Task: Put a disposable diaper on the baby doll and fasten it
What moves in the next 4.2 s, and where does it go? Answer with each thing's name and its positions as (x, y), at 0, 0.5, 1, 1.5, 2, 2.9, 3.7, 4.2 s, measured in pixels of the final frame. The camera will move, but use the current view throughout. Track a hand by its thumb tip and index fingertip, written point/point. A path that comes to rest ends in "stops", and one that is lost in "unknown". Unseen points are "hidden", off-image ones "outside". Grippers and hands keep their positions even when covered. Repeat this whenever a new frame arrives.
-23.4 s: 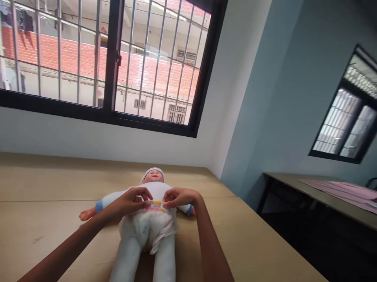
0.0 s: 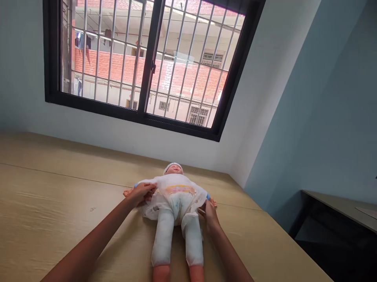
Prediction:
white disposable diaper: (177, 201) (176, 201) (172, 199) (174, 200) (171, 201) (168, 199) (169, 201) (171, 201)
left hand: (161, 186)/(154, 191) (169, 199)/(161, 199) (164, 192)/(161, 193) (166, 182)/(167, 181) (192, 227)/(200, 221) (198, 216)/(197, 210) (197, 203)/(198, 204) (207, 222)/(205, 211)
right hand: (204, 197)/(201, 201) (187, 203)/(184, 193) (183, 206)/(182, 192) (198, 195)/(198, 187) (196, 225)/(199, 227) (202, 205)/(206, 209) (208, 205)/(210, 200) (195, 190)/(196, 187)

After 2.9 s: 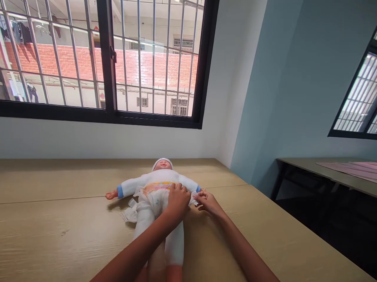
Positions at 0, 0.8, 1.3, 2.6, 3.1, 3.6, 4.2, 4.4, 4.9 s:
left hand: (189, 207)/(188, 201) (186, 195)/(188, 195) (199, 211)/(195, 200) (197, 208)/(189, 192) (134, 198)/(134, 199) unknown
right hand: (192, 195)/(197, 198) (197, 194)/(199, 189) (182, 183)/(183, 179) (181, 159)/(182, 157) (160, 179)/(160, 182) (131, 218)/(132, 219) (138, 196)/(139, 192) (153, 189)/(150, 184) (154, 197)/(153, 194)

